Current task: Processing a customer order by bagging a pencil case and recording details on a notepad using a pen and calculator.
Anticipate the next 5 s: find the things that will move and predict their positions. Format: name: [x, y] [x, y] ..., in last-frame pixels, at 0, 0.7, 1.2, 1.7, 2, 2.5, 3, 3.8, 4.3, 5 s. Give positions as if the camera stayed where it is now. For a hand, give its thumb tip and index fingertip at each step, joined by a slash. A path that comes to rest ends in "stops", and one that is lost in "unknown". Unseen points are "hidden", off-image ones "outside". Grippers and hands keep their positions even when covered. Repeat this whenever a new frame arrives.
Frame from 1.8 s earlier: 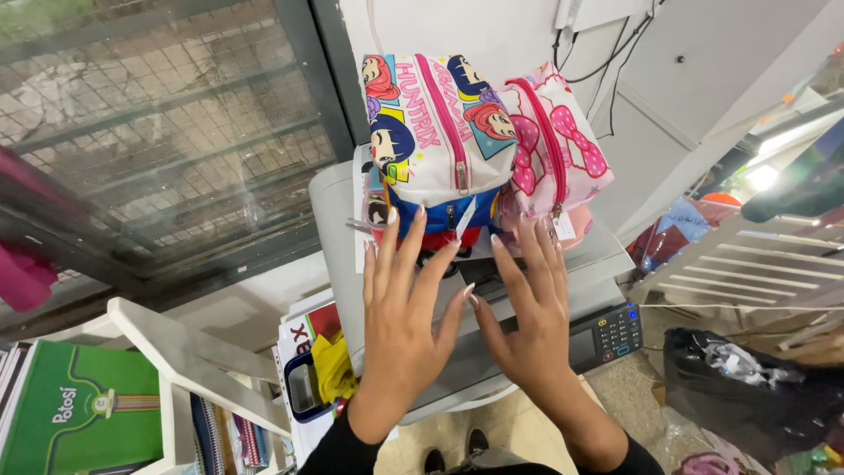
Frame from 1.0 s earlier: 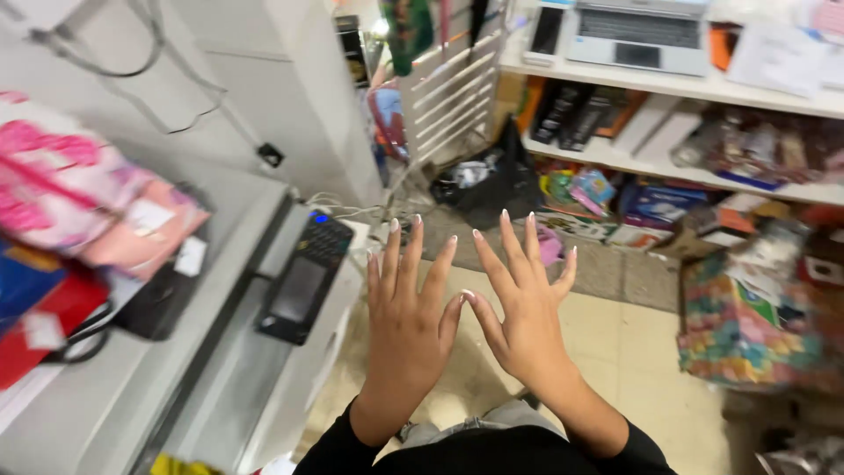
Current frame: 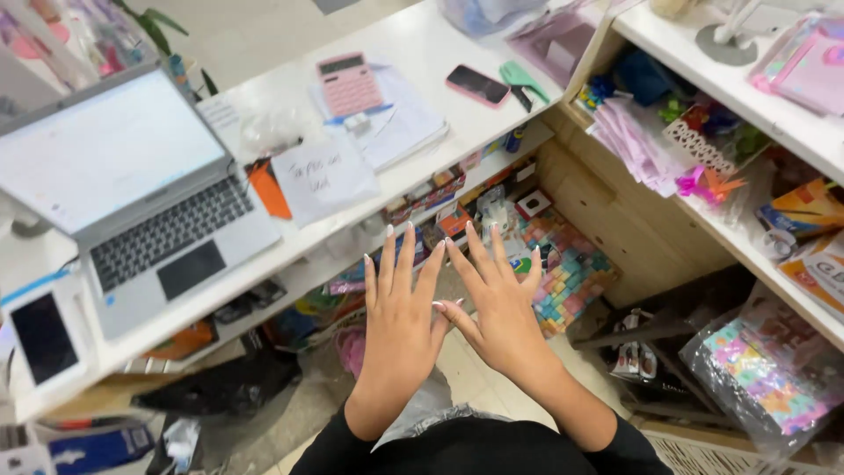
white plastic bag: [498, 13] [498, 13] outside outside outside [509, 6] outside outside stops
left hand: [443, 301]/[442, 245] outside outside outside outside outside outside outside outside outside
right hand: [436, 303]/[445, 242] [538, 9]/outside outside outside outside outside outside outside outside outside

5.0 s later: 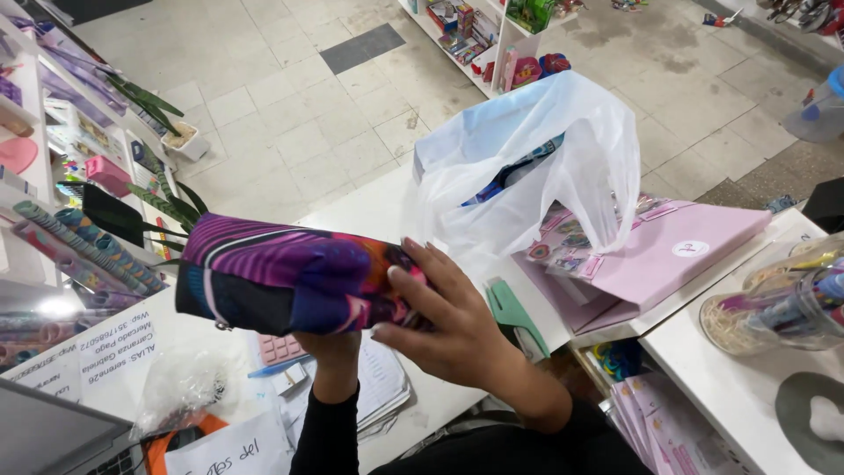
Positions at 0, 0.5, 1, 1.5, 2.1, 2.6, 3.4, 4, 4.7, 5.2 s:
dark multicolored pencil case with pink zipper: [303, 277] [330, 304] [340, 363] [326, 336] [339, 305] [353, 297] [350, 288] stops
small stack of white tags: [290, 379] [290, 379] [290, 379] [290, 379] [290, 379] [290, 379] [301, 373] [312, 375] [302, 393] [306, 386]
left hand: [293, 288]/[301, 256] [321, 339]/[264, 306] [303, 380]/[249, 351] [285, 381]/[255, 393] [314, 370]/[296, 352] [346, 378]/[334, 360] [276, 401]/[265, 380] [268, 396]/[259, 374] [243, 416]/[247, 408] [235, 405]/[240, 395]
right hand: [372, 331]/[366, 338] [351, 338]/[376, 279] [360, 408]/[376, 336] [353, 360]/[398, 307] [325, 343]/[382, 276] [351, 358]/[366, 322] [315, 387]/[301, 371] [295, 392]/[272, 372] [260, 416]/[244, 398] [263, 405]/[258, 386]

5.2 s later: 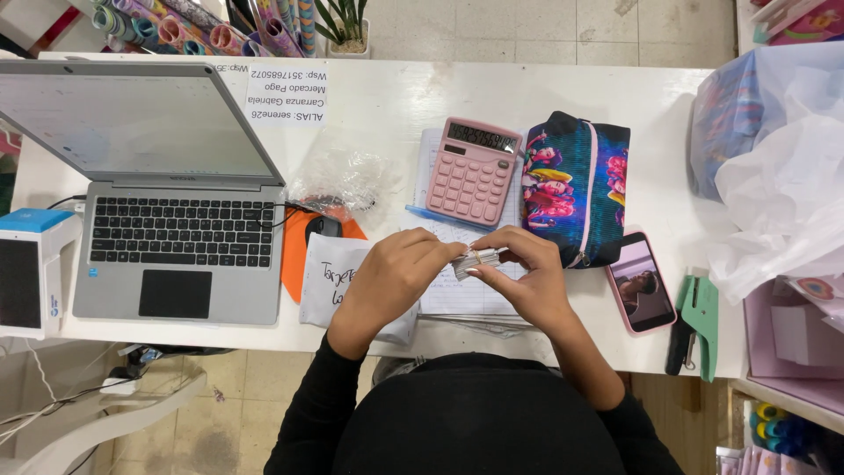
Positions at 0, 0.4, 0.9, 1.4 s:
small stack of white tags: [477, 261] [483, 257] [513, 240] [449, 254]
left hand: [453, 256]/[462, 249] [461, 244]/[468, 244] [372, 212]/[379, 210] [425, 231]/[430, 224]
right hand: [468, 269]/[471, 247] [475, 256]/[479, 245] [509, 237]/[514, 226] [437, 263]/[439, 245]

